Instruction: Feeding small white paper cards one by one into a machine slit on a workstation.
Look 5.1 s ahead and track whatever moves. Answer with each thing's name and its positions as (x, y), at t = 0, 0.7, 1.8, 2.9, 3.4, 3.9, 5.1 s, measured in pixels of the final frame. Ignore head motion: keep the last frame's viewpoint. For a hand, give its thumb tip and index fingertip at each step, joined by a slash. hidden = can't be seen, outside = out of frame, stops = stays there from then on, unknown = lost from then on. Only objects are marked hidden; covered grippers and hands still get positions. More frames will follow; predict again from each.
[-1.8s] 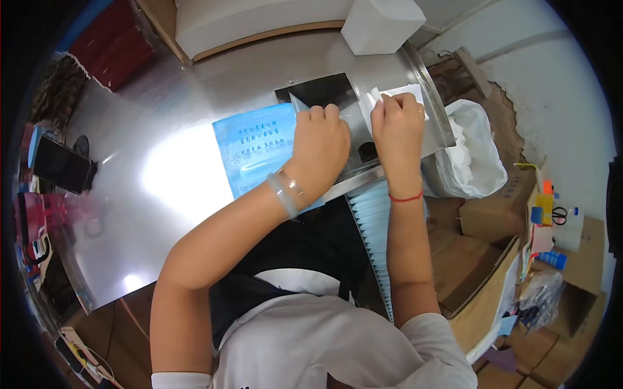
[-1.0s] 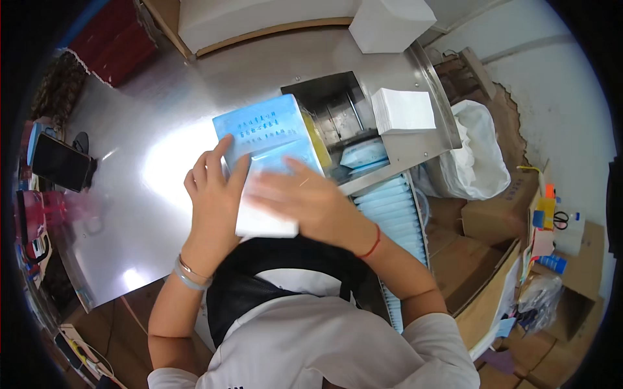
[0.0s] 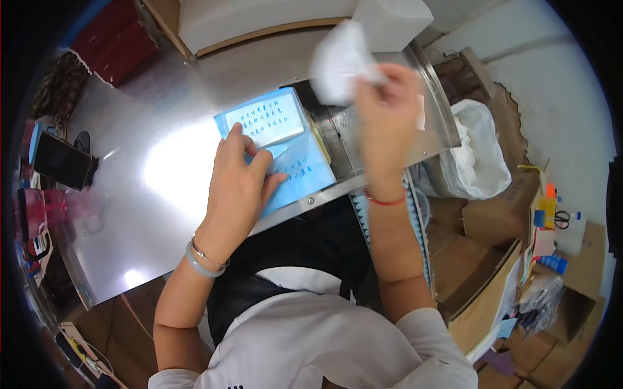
blue printed plastic pouch: (276, 149) (303, 100) hidden hidden hidden hidden hidden
blue printed plastic pouch: hidden (260, 145) (276, 144) (280, 154) (336, 149) (357, 132) hidden
blue printed plastic pouch: hidden hidden hidden hidden (248, 145) (259, 151) (275, 154)
folded white tissues: hidden (374, 100) (260, 118) (263, 122) hidden hidden hidden
folded white tissues: hidden hidden (385, 107) (294, 178) hidden hidden hidden
folded white tissues: hidden hidden hidden hidden (382, 104) (265, 119) (262, 122)
left hand: (279, 179)/(260, 164) (342, 130)/(333, 126) (274, 177)/(267, 147) (275, 164)/(257, 158) (312, 152)/(312, 136) (254, 191)/(253, 158) (275, 171)/(255, 164)
right hand: (354, 88)/(363, 82) (377, 106)/(381, 100) (385, 112)/(389, 103) (319, 138)/(309, 131) (387, 112)/(388, 99) (270, 157)/(261, 142) (306, 145)/(304, 138)

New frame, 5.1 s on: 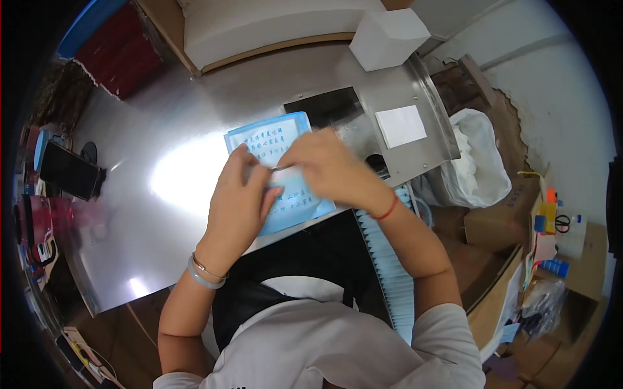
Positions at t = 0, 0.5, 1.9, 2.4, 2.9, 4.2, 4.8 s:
blue printed plastic pouch: (280, 170) (312, 119) hidden hidden hidden hidden hidden
blue printed plastic pouch: hidden (268, 164) (270, 173) (286, 167) (283, 170) (333, 154) (362, 158)
blue printed plastic pouch: hidden hidden hidden hidden hidden (258, 164) (271, 175)
folded white tissues: hidden hidden hidden hidden hidden (404, 105) (267, 155)
block of white tissues: (388, 38) (398, 34) (408, 120) stops
left hand: (281, 187)/(262, 180) (342, 163)/(334, 151) (263, 202)/(259, 179) (288, 199)/(276, 171) (282, 199)/(264, 182) (330, 164)/(333, 147) (263, 206)/(259, 178)
right hand: (310, 161)/(308, 154) (409, 18)/(422, 11) (285, 180)/(282, 168) (400, 104)/(406, 104) (399, 110)/(403, 104) (404, 120)/(405, 102) (283, 162)/(264, 142)

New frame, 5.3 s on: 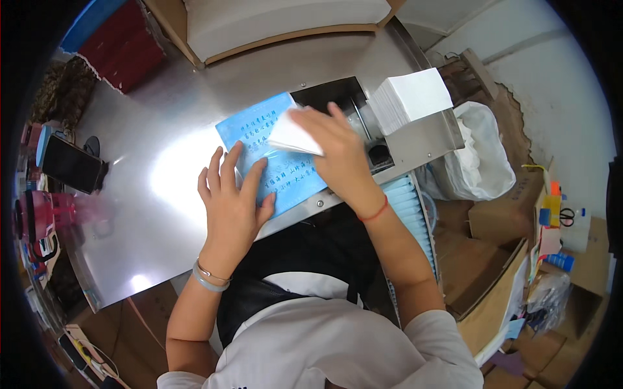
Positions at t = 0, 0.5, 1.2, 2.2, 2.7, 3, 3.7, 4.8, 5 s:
blue printed plastic pouch: (274, 159) (280, 151) (291, 161) hidden hidden hidden hidden hidden hidden
blue printed plastic pouch: hidden hidden hidden (290, 159) (285, 151) (286, 150) (283, 166) (363, 139) (363, 139)
blue printed plastic pouch: hidden hidden hidden hidden hidden hidden hidden (276, 165) (258, 160)
folded white tissues: (294, 134) (265, 127) hidden hidden hidden hidden hidden hidden hidden
folded white tissues: hidden hidden hidden (355, 123) (270, 126) (270, 126) (270, 126) hidden hidden
folded white tissues: hidden hidden hidden hidden hidden (392, 90) (284, 163) hidden hidden
folded white tissues: hidden hidden hidden hidden hidden hidden hidden (369, 110) (263, 192)
left hand: (265, 197)/(258, 162) (267, 199)/(273, 163) (282, 178)/(265, 163) (261, 191)/(267, 161) (270, 197)/(273, 164) (281, 184)/(269, 161) (285, 182)/(265, 167) (247, 193)/(264, 164) (243, 200)/(247, 158)
right hand: (303, 149)/(278, 128) (340, 125)/(331, 109) (307, 118)/(312, 105) (358, 140)/(344, 118) (364, 117)/(360, 104) (393, 100)/(398, 100) (311, 153)/(292, 140) (376, 126)/(369, 98) (265, 197)/(253, 187)

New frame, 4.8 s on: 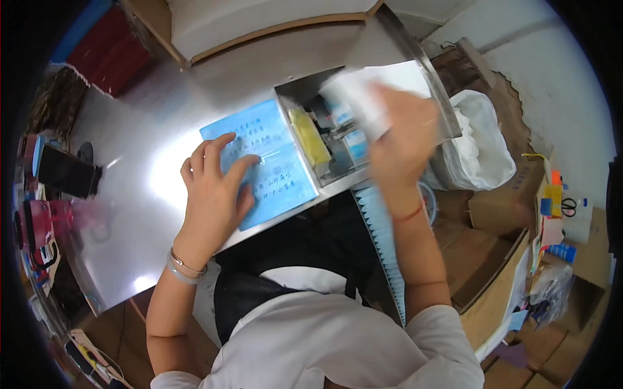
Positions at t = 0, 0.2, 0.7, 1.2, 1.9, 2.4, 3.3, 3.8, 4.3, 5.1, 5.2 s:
blue printed plastic pouch: (263, 160) (245, 156) (257, 147) (265, 157) (307, 109) (357, 126) hidden hidden hidden hidden hidden
blue printed plastic pouch: hidden hidden hidden hidden (250, 152) (244, 152) (270, 153) (287, 127) (359, 156) stops
folded white tissues: (356, 99) (252, 188) (238, 122) (238, 122) hidden hidden hidden hidden hidden hidden hidden
folded white tissues: hidden hidden (371, 81) (245, 97) hidden hidden hidden hidden hidden hidden hidden
folded white tissues: hidden hidden hidden hidden (368, 86) (255, 145) (230, 127) hidden hidden hidden hidden
folded white tissues: hidden hidden hidden hidden hidden hidden hidden (370, 93) (385, 97) (237, 124) (237, 124)
left hand: (237, 190)/(252, 160) (234, 197)/(236, 154) (256, 182)/(250, 148) (266, 178)/(243, 166) (325, 145)/(320, 140) (240, 188)/(234, 152) (270, 177)/(250, 160) (299, 133)/(285, 128) (239, 183)/(258, 160) (251, 185)/(251, 150) (256, 179)/(248, 146)
right hand: (365, 115)/(355, 86) (255, 193)/(242, 184) (376, 92)/(382, 87) (279, 109)/(292, 90) (377, 102)/(377, 87) (255, 171)/(249, 159) (291, 104)/(301, 86) (369, 101)/(372, 88) (389, 109)/(386, 90) (379, 101)/(384, 96) (379, 100)/(386, 100)

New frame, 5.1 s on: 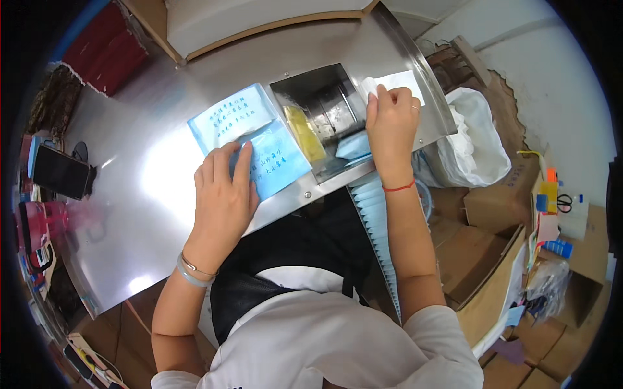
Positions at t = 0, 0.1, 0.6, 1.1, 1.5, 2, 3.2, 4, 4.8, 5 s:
blue printed plastic pouch: (253, 141) (255, 143) (257, 144) (271, 156) (268, 144) (327, 128) hidden hidden hidden hidden
folded white tissues: (234, 117) (234, 117) (234, 117) (234, 117) (250, 117) hidden hidden hidden hidden hidden
folded white tissues: (373, 88) (374, 89) (377, 92) (255, 85) (284, 166) hidden hidden hidden hidden hidden
folded white tissues: hidden hidden hidden hidden hidden (378, 97) (244, 123) stops
crumpled white tissue: hidden hidden hidden hidden hidden hidden (388, 104) (344, 137) stops
left hand: (247, 182)/(246, 148) (252, 177)/(243, 144) (257, 181)/(240, 161) (264, 174)/(247, 167) (268, 159)/(258, 149) (279, 163)/(283, 146) (264, 177)/(241, 159) (257, 175)/(244, 160) (260, 169)/(252, 153) (261, 171)/(253, 152)
right hand: (375, 98)/(380, 93) (375, 97)/(382, 97) (377, 92)/(384, 97) (290, 105)/(303, 90) (346, 105)/(340, 94) (384, 109)/(381, 89) (385, 104)/(390, 99) (377, 189)/(364, 178) (415, 252)/(413, 247) (407, 252)/(406, 248)

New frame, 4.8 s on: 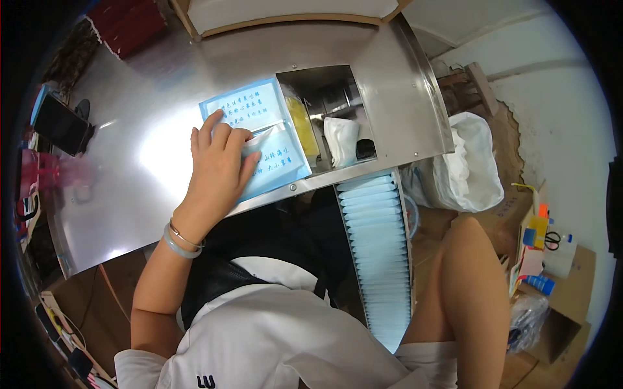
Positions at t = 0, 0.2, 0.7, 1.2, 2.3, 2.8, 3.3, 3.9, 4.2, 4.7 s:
blue printed plastic pouch: (257, 136) (257, 137) (256, 151) (253, 160) (250, 150) (303, 99) (347, 130) hidden hidden hidden
crumpled white tissue: (342, 140) (342, 140) (342, 140) (342, 136) (530, 161) hidden hidden hidden hidden hidden
long stack of white tissues: hidden hidden hidden hidden hidden hidden (286, 12) (286, 7) outside outside
left hand: (252, 155)/(247, 138) (252, 157)/(247, 137) (243, 181)/(248, 147) (233, 188)/(237, 162) (244, 169)/(237, 151) (328, 141)/(328, 115) outside (231, 8)/outside (263, 4)/outside (380, 60)/(340, 27)
right hand: (393, 260)/(391, 256) (384, 260)/(384, 256) (348, 187)/(348, 179) (337, 162)/(340, 162) (518, 182)/(515, 187) (473, 142)/(479, 133) outside outside outside outside

